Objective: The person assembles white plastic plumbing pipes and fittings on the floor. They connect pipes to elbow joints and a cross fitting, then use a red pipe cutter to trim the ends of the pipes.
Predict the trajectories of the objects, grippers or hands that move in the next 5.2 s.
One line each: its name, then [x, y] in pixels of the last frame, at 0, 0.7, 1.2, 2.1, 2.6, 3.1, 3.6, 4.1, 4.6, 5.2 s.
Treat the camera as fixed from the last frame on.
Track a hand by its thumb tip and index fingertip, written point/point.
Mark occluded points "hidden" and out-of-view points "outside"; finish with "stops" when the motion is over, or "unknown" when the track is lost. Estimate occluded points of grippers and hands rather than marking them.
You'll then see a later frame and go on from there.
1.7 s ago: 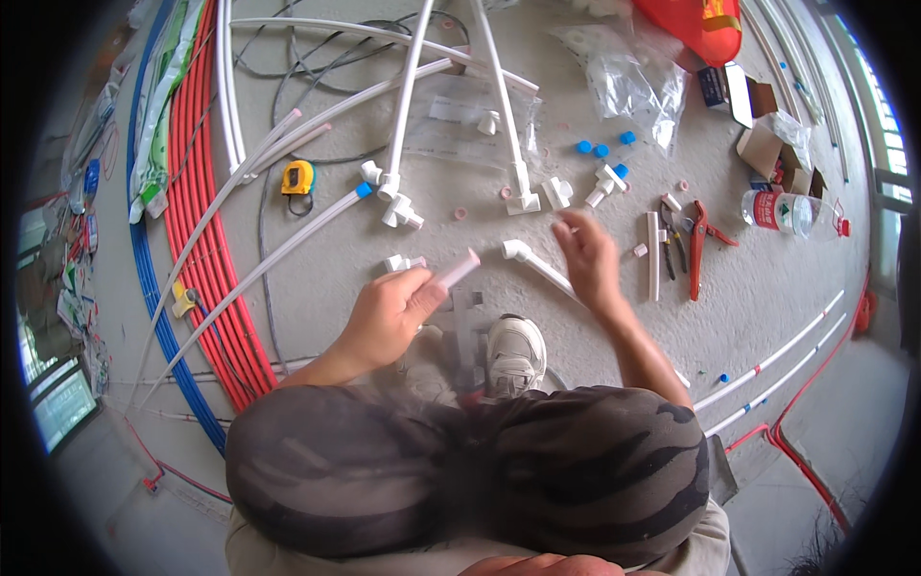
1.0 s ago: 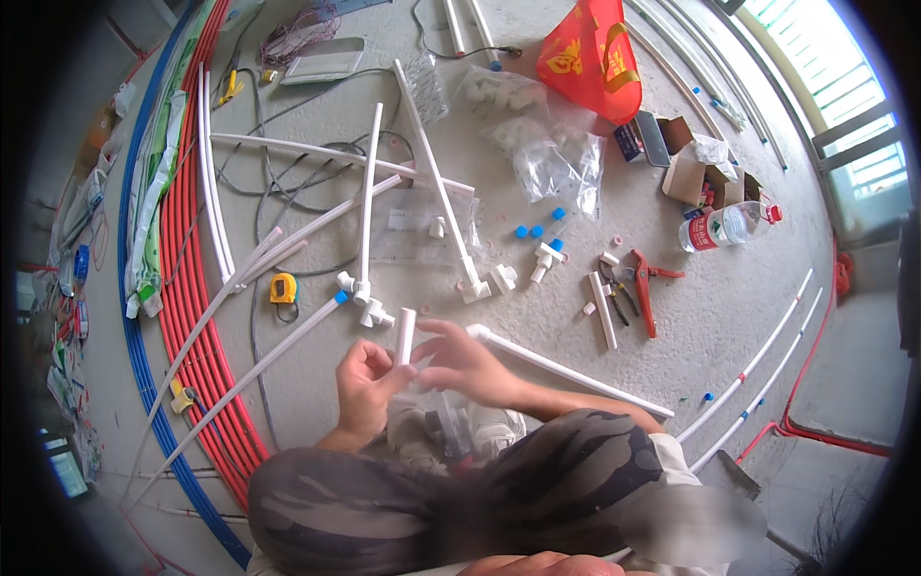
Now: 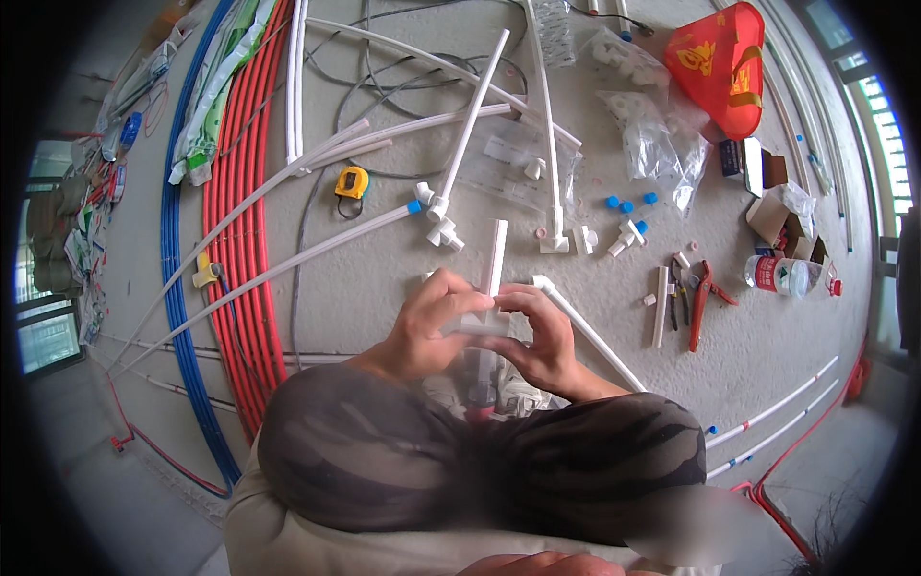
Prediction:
short white pipe with elbow: [495, 266] [502, 287] [478, 286] [490, 320] [431, 280] [444, 289] [455, 307] [469, 337] [467, 344] [427, 319]
white tee fitting: [584, 239] [584, 239] [584, 239] [584, 239] [574, 283] [535, 406] hidden hidden hidden [537, 324]
left hand: [482, 334]/[490, 302] [477, 330]/[488, 313] [487, 316]/[487, 293] [459, 329]/[463, 318] [413, 271]/[414, 271] [416, 271]/[422, 277] [423, 265]/[436, 293] [468, 353]/[479, 325] [471, 358]/[480, 336] [415, 321]/[411, 310]
right hand: [483, 344]/[498, 299] [488, 343]/[502, 316] [491, 329]/[494, 289] [530, 300]/[527, 316] [590, 256]/[596, 223] [569, 436]/[506, 415] [489, 321]/[495, 295] [499, 313]/[497, 333] [504, 316]/[494, 342] [533, 337]/[532, 317]

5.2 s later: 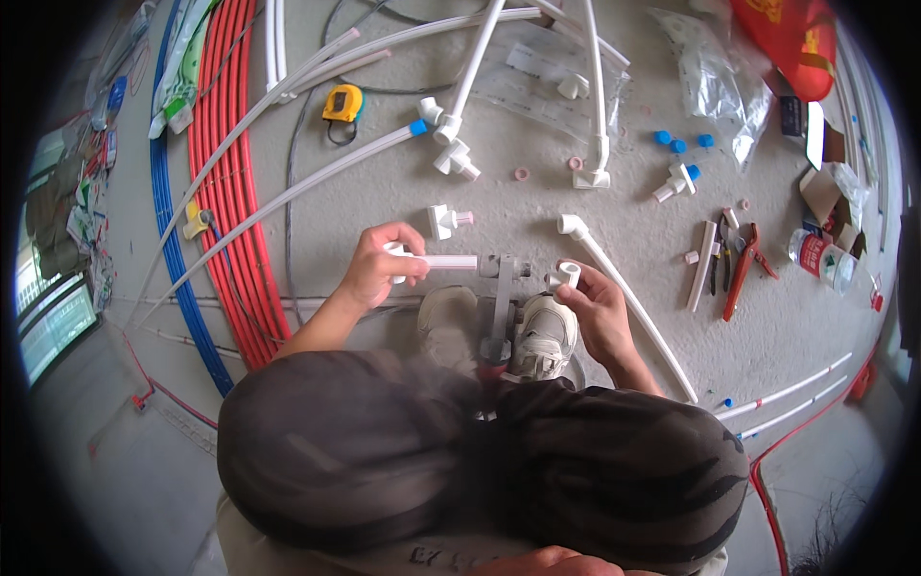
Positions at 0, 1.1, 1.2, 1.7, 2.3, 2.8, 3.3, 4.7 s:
short white pipe with elbow: [436, 262] [445, 268] [450, 269] [453, 268] [457, 271] [454, 270] [446, 278] [455, 273]
white tee fitting: [566, 275] [553, 278] [552, 278] [552, 274] [551, 278] [547, 280] [539, 289] [553, 285]
left hand: [421, 265]/[416, 252] [439, 272]/[440, 262] [440, 273]/[440, 265] [446, 271]/[446, 267] [450, 275]/[450, 269] [450, 275]/[448, 270] [442, 283]/[443, 278] [453, 277]/[453, 273]
right hand: [560, 289]/[559, 263] [544, 292]/[546, 292] [543, 291]/[548, 290] [541, 288]/[547, 292] [539, 291]/[545, 297] [534, 298]/[537, 289] [528, 309]/[537, 293] [539, 305]/[541, 288]

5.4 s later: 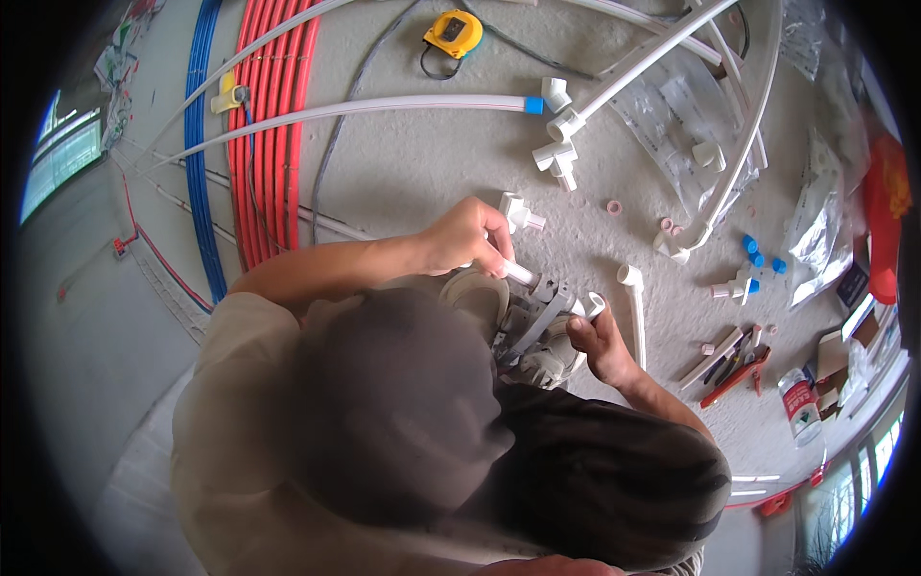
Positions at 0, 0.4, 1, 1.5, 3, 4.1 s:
short white pipe with elbow: [509, 268] [509, 267] [510, 268] [507, 266] [500, 264] [528, 347]
white tee fitting: [590, 307] [589, 306] [589, 308] [587, 309] [621, 307] [622, 366]
left hand: [502, 269]/[504, 262] [500, 267]/[502, 258] [500, 268]/[503, 258] [499, 268]/[503, 256] [475, 278]/[471, 235] [502, 359]/[500, 332]
right hand: [572, 321]/[571, 306] [571, 314]/[573, 318] [571, 321]/[567, 308] [569, 322]/[569, 306] [616, 312]/[615, 297] [609, 396]/[602, 343]

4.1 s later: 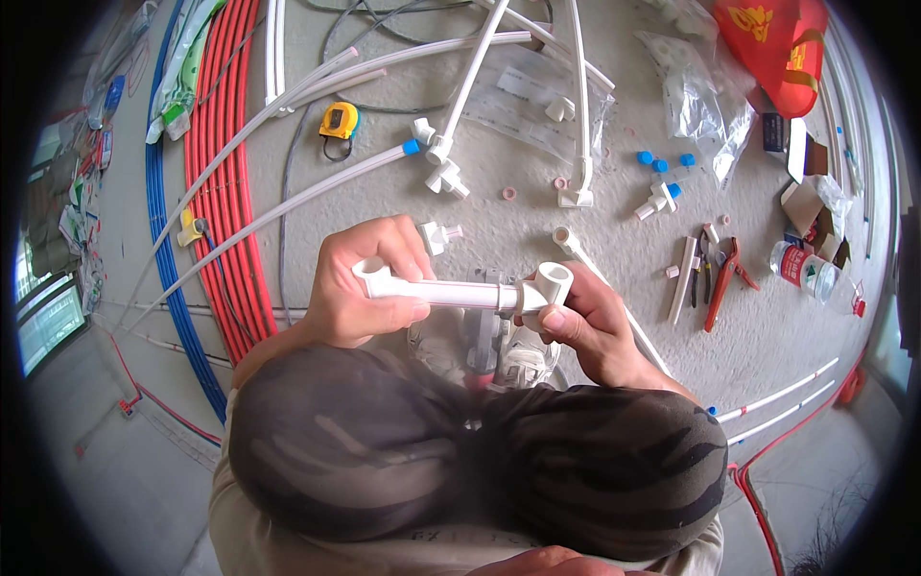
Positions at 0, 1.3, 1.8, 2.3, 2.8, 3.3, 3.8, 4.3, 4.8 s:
short white pipe with elbow: [439, 292] [455, 300] [464, 297] [466, 299] [468, 261] [444, 257] [455, 265] [488, 216] [491, 263]
white tee fitting: [547, 289] [548, 295] [552, 292] [555, 296] [549, 282] [503, 295] [503, 295] [509, 297] [502, 334]
left hand: [423, 311]/[409, 285] [443, 312]/[426, 294] [446, 315]/[430, 295] [443, 315]/[428, 296] [443, 256]/[434, 237] [340, 140]/[404, 157] [369, 174]/[434, 183] [506, 119]/[512, 142] [522, 195]/[510, 192]
right hand: [542, 314]/[527, 285] [527, 321]/[532, 298] [531, 321]/[536, 295] [530, 324]/[536, 295] [538, 307]/[529, 279] [506, 317]/[485, 266] [508, 316]/[487, 274] [455, 302]/[471, 276] [443, 326]/[472, 320]

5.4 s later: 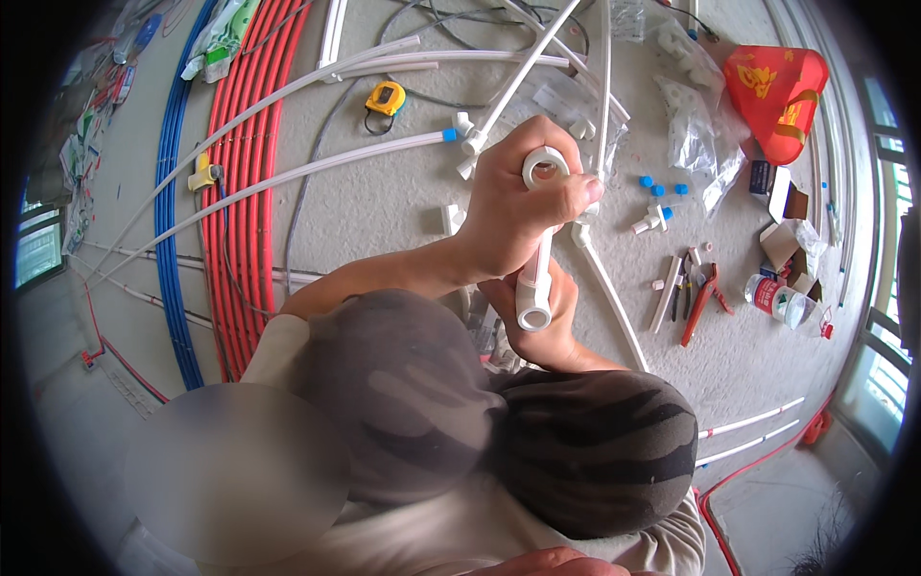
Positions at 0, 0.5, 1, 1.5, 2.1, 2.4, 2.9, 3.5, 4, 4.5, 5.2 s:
short white pipe with elbow: [541, 242] [559, 220] [568, 223] [559, 223] [482, 197] [463, 223] [470, 223] [477, 263] [476, 232] [479, 268] [470, 230]
white tee fitting: [532, 305] [539, 290] [545, 296] [543, 299] [525, 259] [522, 269] [528, 266] [526, 284] [572, 280] [565, 346] [546, 281]
left hand: [591, 187]/[572, 176] [582, 226]/[602, 166] [580, 269]/[612, 178] [574, 266]/[599, 172] [497, 236]/[519, 132] [491, 259]/[491, 174] [486, 247]/[488, 157] [525, 298]/[525, 258] [446, 273]/[462, 109] [467, 286]/[476, 239] [454, 261]/[460, 207]
right hand: [481, 283]/[493, 262] [491, 269]/[514, 269] [497, 277]/[520, 275] [493, 282]/[515, 275] [551, 262]/[507, 242] [538, 271]/[506, 247] [535, 265]/[512, 244] [531, 295]/[514, 247] [531, 292]/[561, 248] [535, 313]/[576, 289] [529, 275]/[559, 234]

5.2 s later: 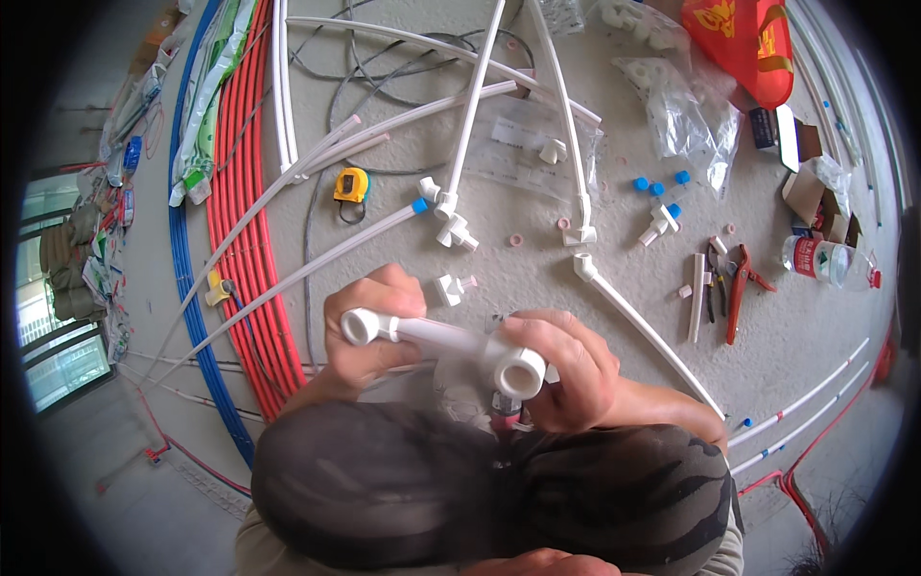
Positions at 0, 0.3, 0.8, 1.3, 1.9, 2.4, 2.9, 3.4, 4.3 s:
short white pipe with elbow: [424, 334] [429, 323] [457, 327] [471, 289] [428, 265] [459, 279] [431, 264] [462, 237] [477, 249]
white tee fitting: [515, 369] [520, 348] [548, 326] [538, 271] [449, 219] [488, 260] [459, 228] [495, 216] [510, 217]
white tee fitting with pipe stub: [661, 222] [661, 222] [661, 222] [661, 222] [661, 222] [661, 222] [661, 222] [629, 240] [447, 300]
left hand: [423, 362]/[411, 311] [425, 352]/[419, 302] [455, 349]/[449, 315] [418, 291]/[441, 277] [434, 309]/[418, 265] [452, 308]/[445, 276] [437, 292]/[425, 260] [456, 271]/[449, 228] [451, 314]/[438, 279]
right hand: [501, 360]/[515, 318] [498, 351]/[516, 305] [519, 348]/[533, 304] [563, 293]/[568, 246] [628, 326]/[637, 327] [692, 331]/[708, 318] [673, 253]/[668, 229] [628, 257]/[638, 236] [729, 313]/[755, 260]

